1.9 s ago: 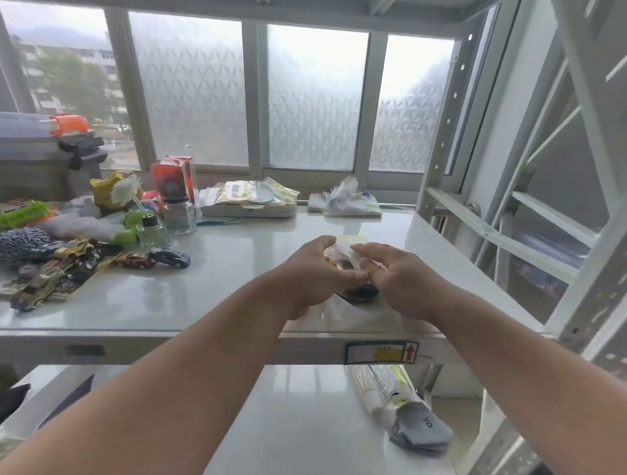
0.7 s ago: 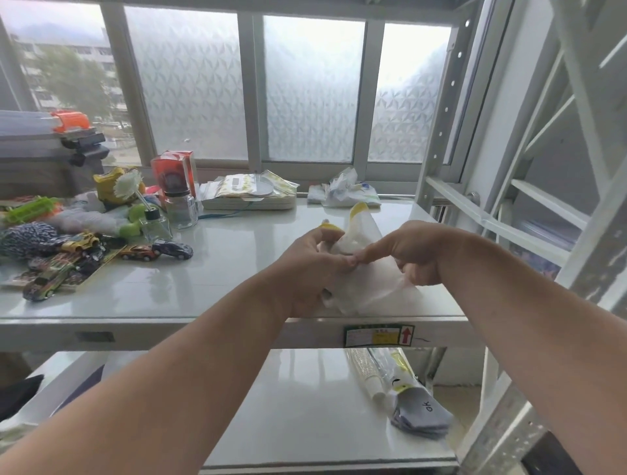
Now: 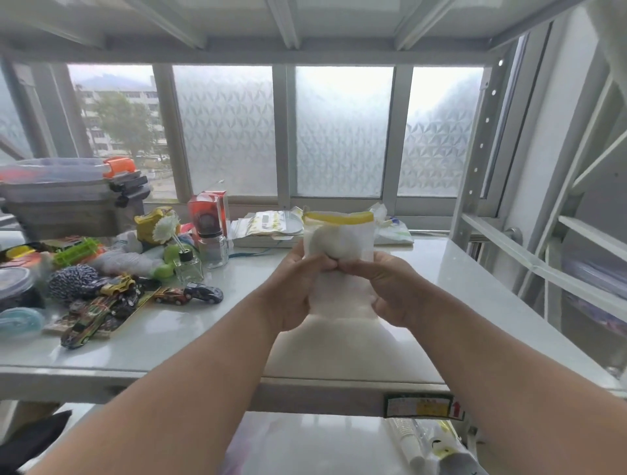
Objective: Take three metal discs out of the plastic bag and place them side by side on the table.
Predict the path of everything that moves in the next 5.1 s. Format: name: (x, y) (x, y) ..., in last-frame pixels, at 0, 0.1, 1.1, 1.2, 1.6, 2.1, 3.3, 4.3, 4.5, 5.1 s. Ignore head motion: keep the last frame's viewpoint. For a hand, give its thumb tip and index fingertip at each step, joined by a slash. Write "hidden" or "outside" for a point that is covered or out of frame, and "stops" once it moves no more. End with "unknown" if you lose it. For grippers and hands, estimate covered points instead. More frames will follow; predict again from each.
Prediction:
small metal disc: hidden hidden (323, 244) (335, 235) (357, 270) hidden (306, 282) stops
medium metal disc: hidden hidden hidden hidden hidden hidden (345, 296) hidden hidden (335, 306)
large metal disc: hidden hidden (318, 302) (314, 302) (282, 294) (283, 292) hidden hidden hidden (311, 269)
translucent bag with pale yellow trim: (339, 262) (327, 261) (328, 260) (325, 261) (297, 267) (294, 265) (289, 277) (289, 284) (293, 286) (295, 282)
left hand: (336, 266)/(336, 247) (331, 267)/(329, 251) (335, 272)/(337, 275) (329, 273)/(329, 278) (294, 266)/(295, 268) (284, 260)/(295, 259) (281, 257)/(281, 260) (281, 261)/(304, 264) (283, 260)/(299, 269) (286, 263)/(298, 264)
right hand: (337, 265)/(339, 256) (329, 257)/(346, 243) (340, 239)/(340, 246) (354, 225)/(355, 233) (370, 268)/(377, 272) (316, 263)/(314, 268) (354, 284)/(363, 287) (308, 260)/(308, 268) (311, 262)/(311, 271) (319, 270)/(325, 271)

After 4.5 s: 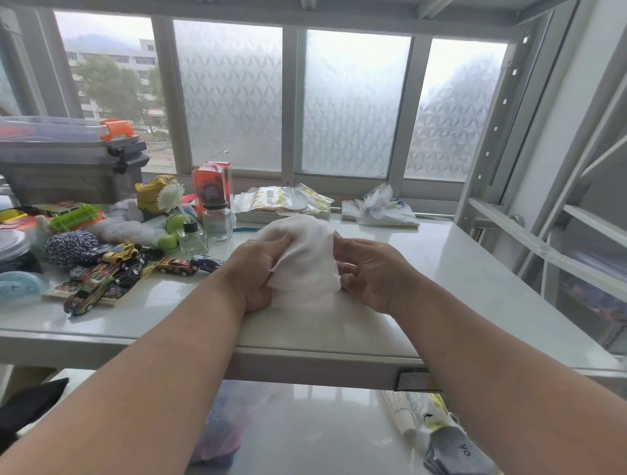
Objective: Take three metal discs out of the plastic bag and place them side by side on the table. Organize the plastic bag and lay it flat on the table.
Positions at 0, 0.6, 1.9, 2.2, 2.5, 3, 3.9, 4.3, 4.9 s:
medium metal disc: hidden (348, 283) (347, 272) (329, 269) (333, 273) stops
large metal disc: hidden (328, 245) (348, 309) stops
translucent bag with pale yellow trim: (304, 262) (305, 258) (284, 247) (279, 248) (283, 246) (363, 230) (395, 260) (398, 260) (403, 260)
translucent bag with pink trim: hidden hidden hidden hidden hidden hidden hidden (362, 238) (464, 267)
left hand: (294, 236)/(309, 246) (297, 239)/(309, 241) (271, 227)/(275, 223) (260, 228)/(268, 226) (266, 226)/(271, 225) (366, 200)/(362, 207) unknown
right hand: (325, 238)/(324, 247) (334, 247)/(338, 248) (342, 270)/(346, 246) (317, 268)/(320, 248) (355, 232)/(351, 230) (401, 208)/(395, 210) (411, 236)/(420, 237) (388, 227)/(391, 228) (461, 240)/(465, 238)

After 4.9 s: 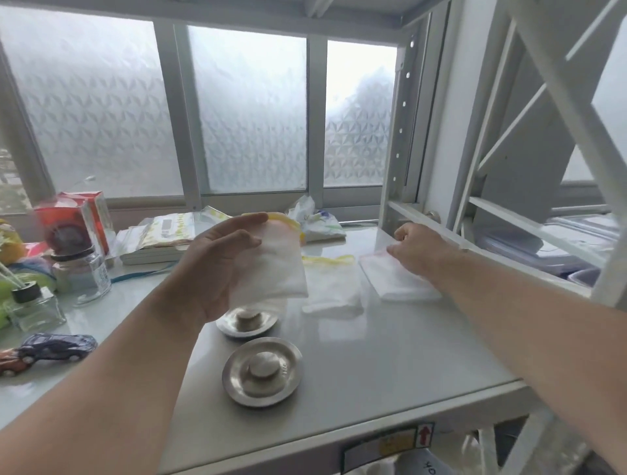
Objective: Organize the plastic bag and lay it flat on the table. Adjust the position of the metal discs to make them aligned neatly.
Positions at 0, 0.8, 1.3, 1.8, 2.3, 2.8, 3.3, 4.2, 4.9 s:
small metal disc: (241, 297) (241, 297) (241, 297) (241, 297) (241, 297) (241, 297) (241, 297) (238, 280) (239, 283)
translucent bag with pink trim: (397, 276) (358, 270) (387, 274) (382, 274) (376, 274) stops
translucent bag with bright yellow trim: (269, 262) (273, 261) (272, 263) (310, 247) (356, 345) (357, 350) stops
translucent bag with orange trim: hidden hidden hidden (275, 303) (268, 286) (436, 289) (417, 320) stops
left hand: (261, 242)/(269, 216) (266, 244)/(257, 208) (266, 242)/(258, 211) (300, 227)/(305, 214) (256, 237)/(258, 222) (364, 259)/(373, 245) (219, 256)/(225, 248) (230, 287)/(236, 280) (222, 320)/(215, 322)
right hand: (388, 248)/(392, 244) (361, 287)/(360, 270) (412, 266)/(414, 265) (319, 247)/(314, 253) (370, 308)/(395, 318) (441, 264)/(444, 253) (325, 250)/(325, 247) (258, 284)/(255, 279) (259, 313)/(256, 303)

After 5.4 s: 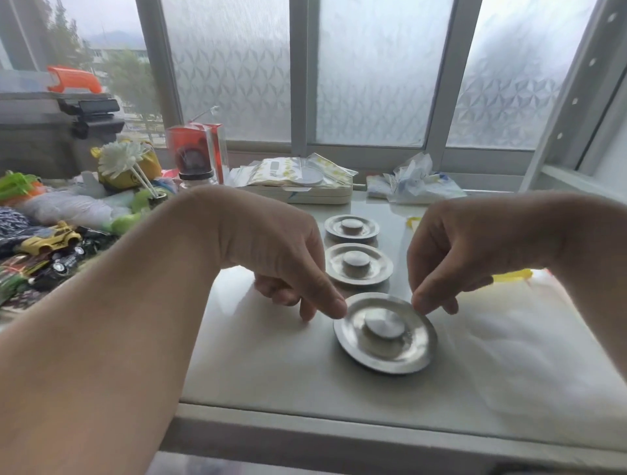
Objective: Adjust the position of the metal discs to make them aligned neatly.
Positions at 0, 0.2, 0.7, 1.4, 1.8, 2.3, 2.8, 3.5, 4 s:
large metal disc: (385, 332) (382, 335) (369, 340) stops
translucent bag with pale yellow trim: (412, 225) (412, 225) (412, 225) (470, 246) (457, 243) (464, 246) stops
translucent bag with pink trim: (544, 248) (544, 248) (544, 248) (544, 248) (544, 248) (544, 248) (537, 245) (581, 246) (581, 246)
translucent bag with bright yellow trim: (529, 343) (529, 343) (529, 343) (529, 343) (529, 343) (529, 343) (529, 343) (504, 333) (506, 355)
left hand: (344, 319)/(303, 319) (329, 322)/(309, 321) (354, 230)/(331, 241) (438, 261)/(436, 248) (434, 252)/(421, 239) (442, 259)/(426, 243) (442, 264)/(441, 247) (440, 284)/(423, 278) (450, 281)/(432, 275)
right hand: (420, 316)/(430, 307) (410, 324)/(421, 321) (467, 199)/(464, 198) (474, 225)/(489, 209) (464, 217)/(467, 191) (541, 132)/(536, 120) (537, 265)/(533, 247) (532, 386)/(497, 337) outside/(619, 284)

